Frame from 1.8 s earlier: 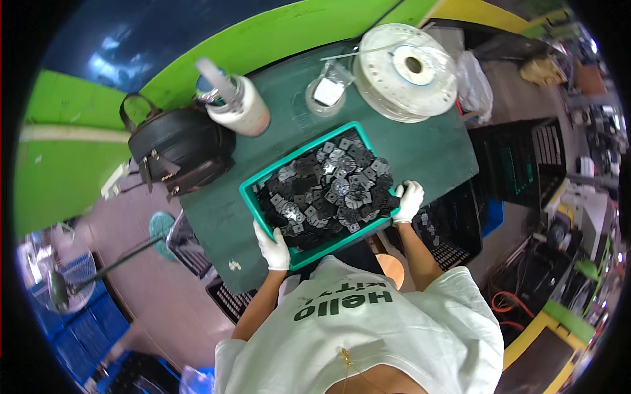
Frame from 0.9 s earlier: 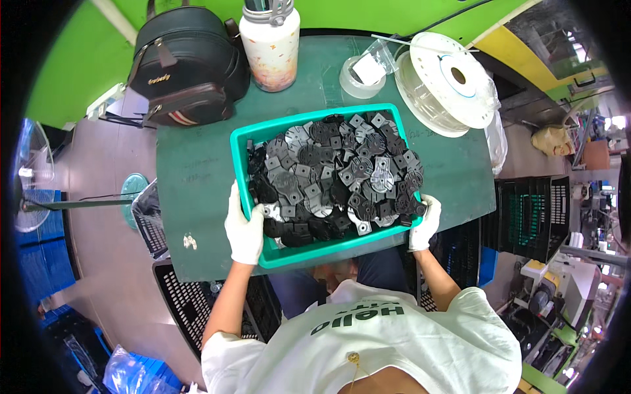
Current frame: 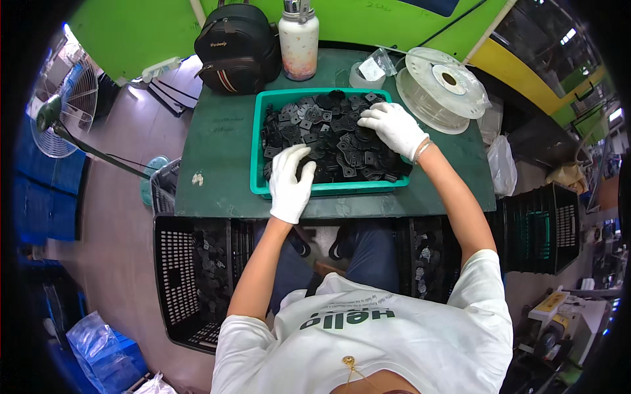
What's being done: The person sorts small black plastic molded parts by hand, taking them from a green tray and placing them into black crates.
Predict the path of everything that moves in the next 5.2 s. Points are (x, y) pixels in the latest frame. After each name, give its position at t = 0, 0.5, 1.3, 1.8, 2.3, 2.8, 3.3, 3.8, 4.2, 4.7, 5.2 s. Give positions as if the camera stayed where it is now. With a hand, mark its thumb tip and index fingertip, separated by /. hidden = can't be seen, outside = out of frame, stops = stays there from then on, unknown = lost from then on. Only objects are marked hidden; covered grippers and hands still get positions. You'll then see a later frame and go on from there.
black plastic molded part: hidden (352, 127) (304, 166) (313, 177) (322, 192) (328, 204) (328, 199) (325, 197) (334, 197) (355, 216) (406, 254)
black plastic molded part: hidden hidden hidden (330, 161) (326, 187) (335, 194) (352, 175) (347, 195) (348, 209) (365, 205) hidden
left hand: (308, 163)/(306, 150) (299, 157)/(302, 147) (278, 146)/(312, 142) (330, 173)/(330, 161) (297, 173)/(325, 164) (309, 183)/(326, 169) (289, 183)/(324, 171) (329, 205)/(317, 166) (339, 209)/(326, 167) (361, 222)/(362, 212) (410, 258)/(409, 246)
right hand: (377, 127)/(364, 122) (356, 122)/(353, 123) (340, 115)/(335, 110) (352, 149)/(345, 141) (336, 194)/(336, 185) (339, 200)/(340, 187) (364, 187)/(365, 180) (355, 208)/(351, 196) (347, 223)/(348, 214) (366, 233)/(366, 226) (451, 278)/(452, 281)

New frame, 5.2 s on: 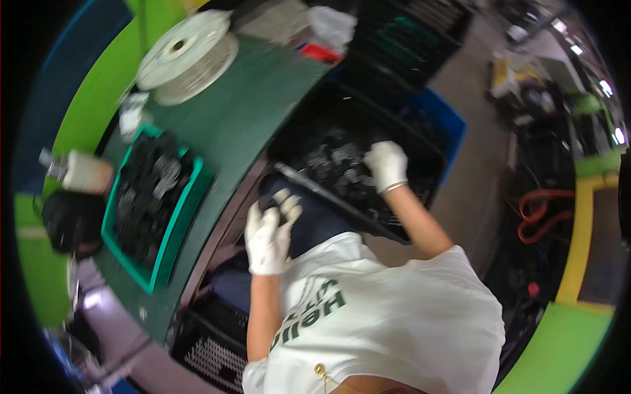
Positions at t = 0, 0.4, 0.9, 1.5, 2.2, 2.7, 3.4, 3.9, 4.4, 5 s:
green plastic tray of black parts: (153, 205) (153, 205) (153, 205) (165, 195) (160, 197) stops
black plastic molded part: (269, 206) (271, 202) (201, 239) (234, 359) hidden hidden hidden hidden hidden hidden
black plastic molded part: hidden hidden hidden hidden hidden hidden (172, 120) (316, 142) hidden hidden
left hand: (270, 207)/(271, 194) (283, 215)/(269, 185) (211, 248)/(209, 234) (231, 356)/(232, 355) (185, 226)/(168, 229) (190, 224)/(176, 231) (176, 214)/(158, 213) (154, 213)/(144, 214) (154, 212)/(148, 210) (148, 224)/(141, 220)
right hand: (372, 155)/(377, 157) (395, 120)/(390, 118) (244, 179)/(240, 181) (174, 144)/(175, 119) (156, 196)/(148, 176) (164, 154)/(162, 150) (162, 126)/(167, 120) (319, 137)/(317, 135) (422, 105)/(421, 104) (155, 185)/(143, 178)

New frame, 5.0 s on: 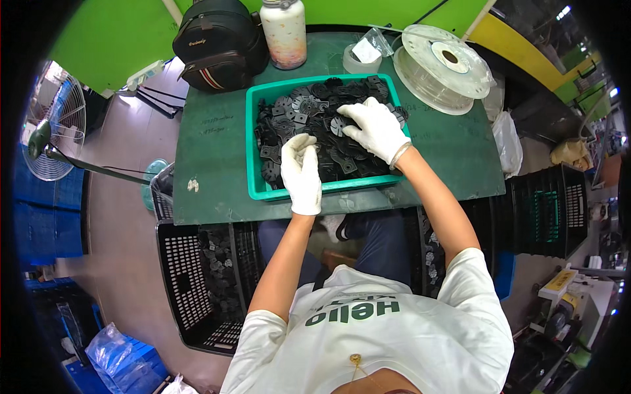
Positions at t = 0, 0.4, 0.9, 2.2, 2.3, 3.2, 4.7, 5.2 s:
handful of black plastic parts: (340, 125) (313, 143) (298, 144) (301, 145) (303, 145) (298, 145) (304, 168) (276, 163)
left hand: (311, 147)/(305, 135) (313, 143)/(309, 127) (294, 142)/(300, 130) (295, 141)/(294, 128) (298, 140)/(297, 128) (294, 140)/(299, 126) (304, 154)/(295, 136) (274, 150)/(266, 140)
right hand: (349, 129)/(344, 110) (324, 145)/(321, 133) (361, 106)/(366, 96) (352, 91)/(352, 75) (350, 96)/(345, 79) (326, 153)/(333, 140) (496, 272)/(497, 274) (373, 157)/(373, 132)

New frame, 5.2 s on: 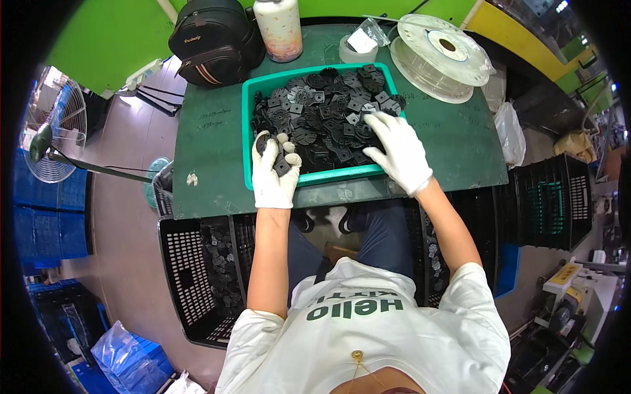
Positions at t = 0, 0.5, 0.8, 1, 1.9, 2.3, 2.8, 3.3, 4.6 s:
handful of black plastic parts: (273, 155) (283, 151) (286, 150) (288, 149) (295, 156) (295, 157) (303, 157) (342, 182) (430, 230)
black plastic molded part: hidden (375, 109) (364, 100) (349, 112) hidden hidden hidden hidden hidden
left hand: (271, 141)/(263, 132) (279, 140)/(276, 130) (279, 139)/(281, 130) (279, 137)/(285, 129) (293, 139)/(294, 132) (296, 141)/(295, 133) (306, 146)/(305, 135) (363, 197)/(345, 163) (425, 248)/(422, 218)
right hand: (372, 147)/(371, 121) (378, 115)/(376, 101) (376, 100)/(375, 94) (366, 110)/(360, 103) (373, 99)/(365, 87) (359, 128)/(356, 116) (362, 143)/(357, 137) (373, 176)/(365, 155) (440, 230)/(431, 220)

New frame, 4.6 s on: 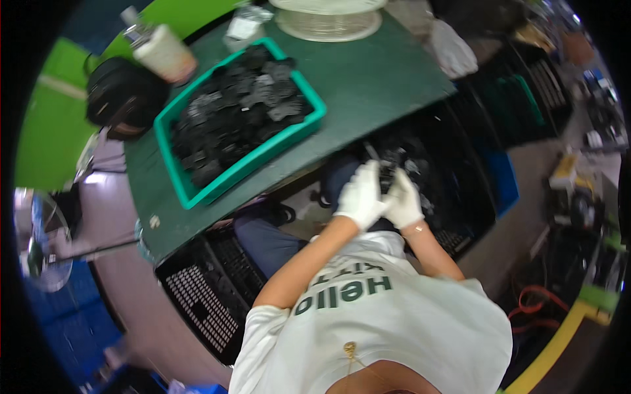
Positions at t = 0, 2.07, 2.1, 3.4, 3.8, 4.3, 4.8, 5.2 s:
black plastic molded part: hidden (235, 103) (234, 104) (430, 158) hidden hidden hidden hidden
left hand: (390, 193)/(374, 163) (205, 156)/(207, 145) (204, 156)/(207, 145) (202, 155)/(204, 149) (192, 159)/(201, 148) stops
right hand: (399, 168)/(386, 162) (240, 110)/(233, 97) (240, 114)/(233, 101) (421, 156)/(427, 148) (249, 105)/(232, 94) (243, 106)/(237, 95) (416, 171)/(418, 166) (242, 119)/(236, 107)

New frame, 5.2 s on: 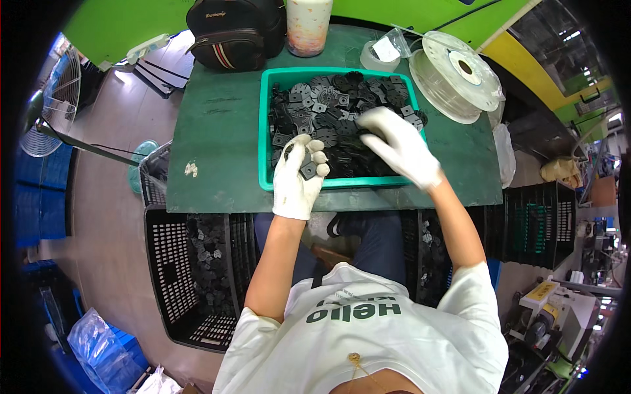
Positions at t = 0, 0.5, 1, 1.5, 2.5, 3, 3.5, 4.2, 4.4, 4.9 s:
handful of black plastic parts: (305, 163) (306, 162) (304, 163) (306, 161) (315, 160) (313, 156) (313, 155) (316, 152) (316, 153) (353, 180)
black plastic molded part: hidden (346, 89) (442, 169) stops
left hand: (296, 142)/(304, 136) (299, 141)/(307, 136) (295, 143)/(304, 136) (283, 143)/(297, 137) (296, 138)/(311, 136) (300, 140)/(306, 134) (307, 141)/(307, 133) (306, 141)/(309, 128) (307, 144)/(308, 131) (369, 202)/(359, 161)
right hand: (368, 140)/(366, 124) (355, 93)/(354, 81) (449, 172)/(451, 161) (365, 126)/(353, 112) (332, 120)/(321, 105) (344, 111)/(338, 98) (343, 113)/(347, 99) (346, 165)/(338, 146) (346, 175)/(336, 156) (364, 207)/(361, 198)

